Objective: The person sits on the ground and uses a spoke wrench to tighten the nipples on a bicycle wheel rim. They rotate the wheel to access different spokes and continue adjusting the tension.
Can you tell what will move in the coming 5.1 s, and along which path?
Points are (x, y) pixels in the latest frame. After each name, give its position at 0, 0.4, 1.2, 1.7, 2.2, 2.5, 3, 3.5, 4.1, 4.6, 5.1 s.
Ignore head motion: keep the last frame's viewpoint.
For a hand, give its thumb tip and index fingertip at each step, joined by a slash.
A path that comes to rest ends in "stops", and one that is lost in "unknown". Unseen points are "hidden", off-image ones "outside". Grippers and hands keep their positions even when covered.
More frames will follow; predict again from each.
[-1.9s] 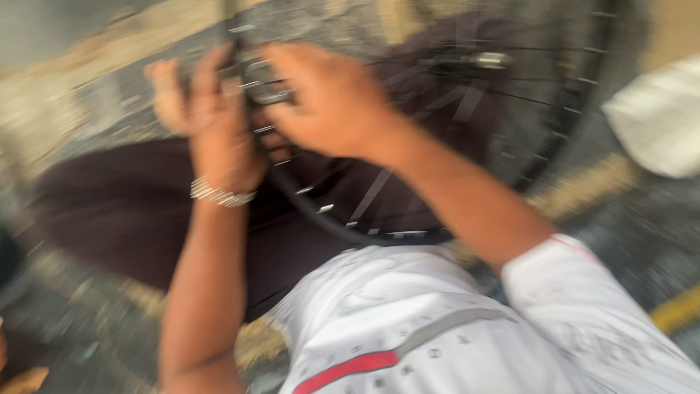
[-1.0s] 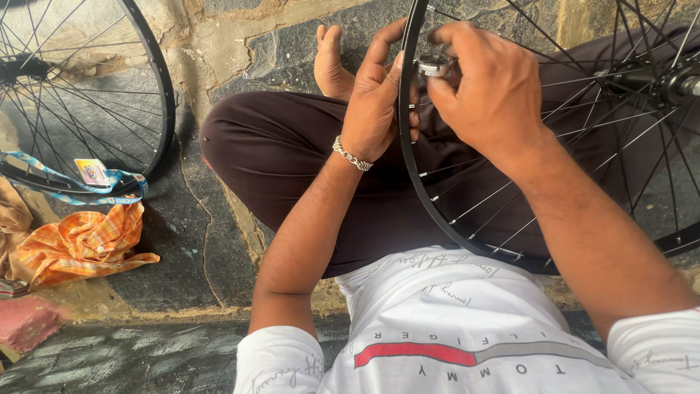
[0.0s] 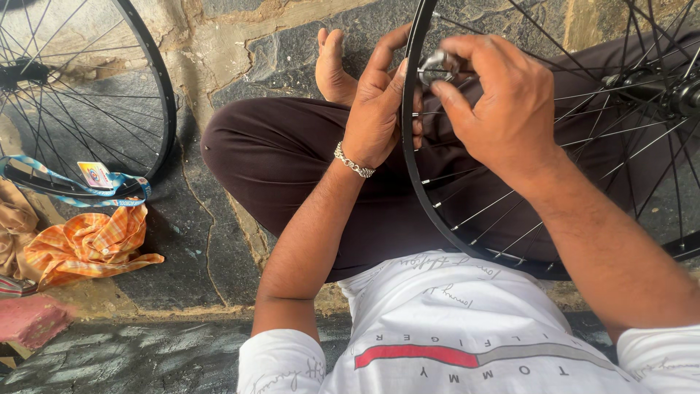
black spoked bicycle wheel: (654, 90) (655, 90) (655, 88) (650, 87) (657, 89) (661, 96) (647, 97) (625, 106) (632, 109) (625, 102) (614, 106)
round silver spoke wrench: (439, 69) (435, 70) (438, 67) (430, 70) (430, 68) (430, 72) (426, 56) (412, 59) (409, 84) (402, 83) (408, 82)
left hand: (409, 66)/(415, 30) (407, 65)/(414, 29) (406, 63)/(411, 26) (401, 61)/(407, 28) (403, 61)/(407, 23) (408, 60)/(410, 16) (405, 48)/(411, 10) (400, 42)/(413, 7) (398, 58)/(424, 45) (396, 57)/(423, 36) (394, 55)/(422, 31)
right hand: (437, 84)/(450, 57) (437, 83)/(452, 58) (423, 82)/(441, 52) (426, 93)/(439, 87) (437, 67)/(444, 57) (425, 68)/(421, 64) (426, 68)/(439, 44) (421, 68)/(426, 59) (409, 77)/(420, 65) (402, 80)/(410, 71) (409, 91)/(417, 67)

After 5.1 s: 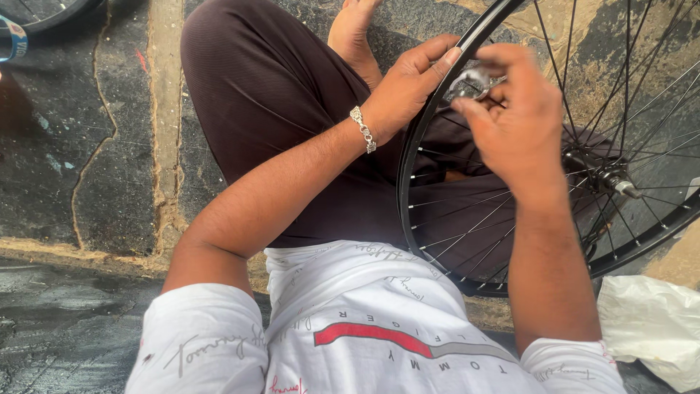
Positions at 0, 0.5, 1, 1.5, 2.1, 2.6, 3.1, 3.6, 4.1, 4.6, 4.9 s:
right hand: (465, 93)/(486, 75) (463, 112)/(475, 94) (465, 91)/(481, 81) (473, 76)/(490, 67) (467, 92)/(482, 80) (465, 112)/(475, 94) (468, 95)/(485, 74) (460, 103)/(480, 95) (463, 99)/(486, 85) (478, 102)/(477, 97) (464, 109)/(481, 100)

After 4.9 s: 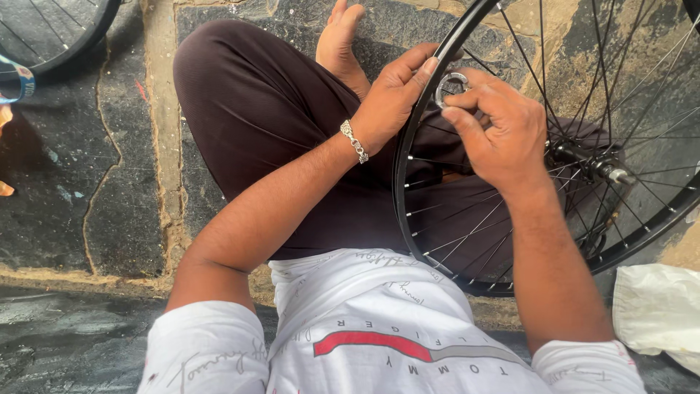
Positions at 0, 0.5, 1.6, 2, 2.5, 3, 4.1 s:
black spoked bicycle wheel: (586, 160) (591, 156) (598, 165) (603, 162) (601, 160) (597, 160) (591, 163)
round silver spoke wrench: (453, 91) (453, 90) (508, 51) (555, 42) (469, 65) (467, 63) (460, 73)
left hand: (435, 63)/(454, 52) (432, 66)/(450, 45) (456, 75)/(478, 23) (447, 53)/(473, 17) (450, 43)/(463, 31) (448, 39)/(463, 29) (445, 43)/(458, 34)
right hand: (442, 111)/(457, 100) (453, 88)/(467, 88) (490, 68)/(510, 65) (511, 62)/(542, 57) (480, 59)/(483, 62) (485, 51)/(480, 51) (451, 82)/(476, 64)

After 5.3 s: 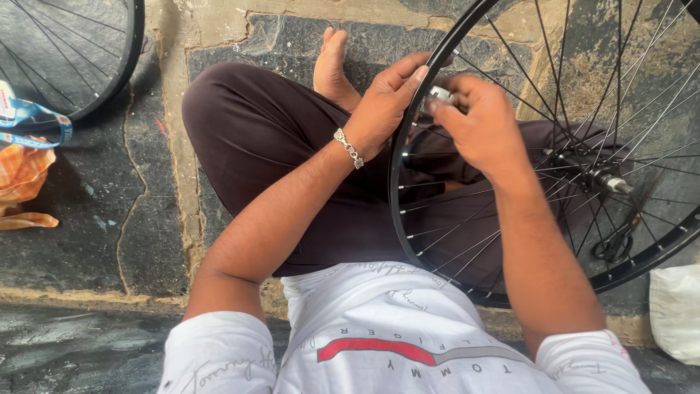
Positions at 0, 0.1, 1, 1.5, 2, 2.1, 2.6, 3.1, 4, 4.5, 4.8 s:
right hand: (431, 110)/(435, 88) (430, 114)/(434, 79) (437, 103)/(444, 93) (440, 113)/(456, 106) (436, 111)/(444, 100) (440, 115)/(447, 103) (437, 104)/(449, 89) (442, 112)/(456, 101) (442, 107)/(458, 98) (438, 113)/(453, 103) (443, 105)/(456, 105)

